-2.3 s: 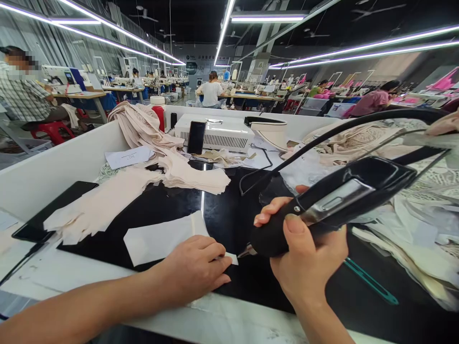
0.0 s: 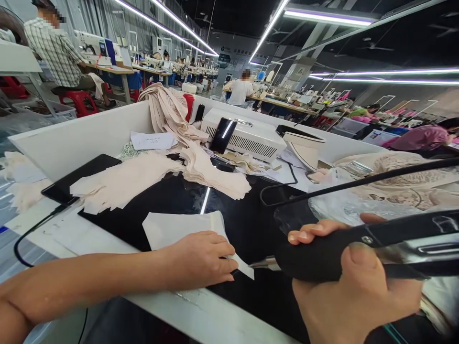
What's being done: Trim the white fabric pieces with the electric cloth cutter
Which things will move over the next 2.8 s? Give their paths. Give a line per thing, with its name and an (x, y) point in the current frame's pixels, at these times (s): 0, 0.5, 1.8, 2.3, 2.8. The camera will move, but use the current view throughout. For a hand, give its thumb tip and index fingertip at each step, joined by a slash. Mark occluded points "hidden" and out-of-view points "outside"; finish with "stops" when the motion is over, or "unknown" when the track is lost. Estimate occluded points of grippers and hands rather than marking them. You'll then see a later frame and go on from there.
black electric cloth cutter: (380, 248) (358, 237) (374, 248) (368, 245) (375, 249)
right hand: (326, 225)/(353, 216) (301, 216)/(333, 210) (316, 225)/(347, 218) (306, 226)/(336, 217) (312, 227)/(344, 222)

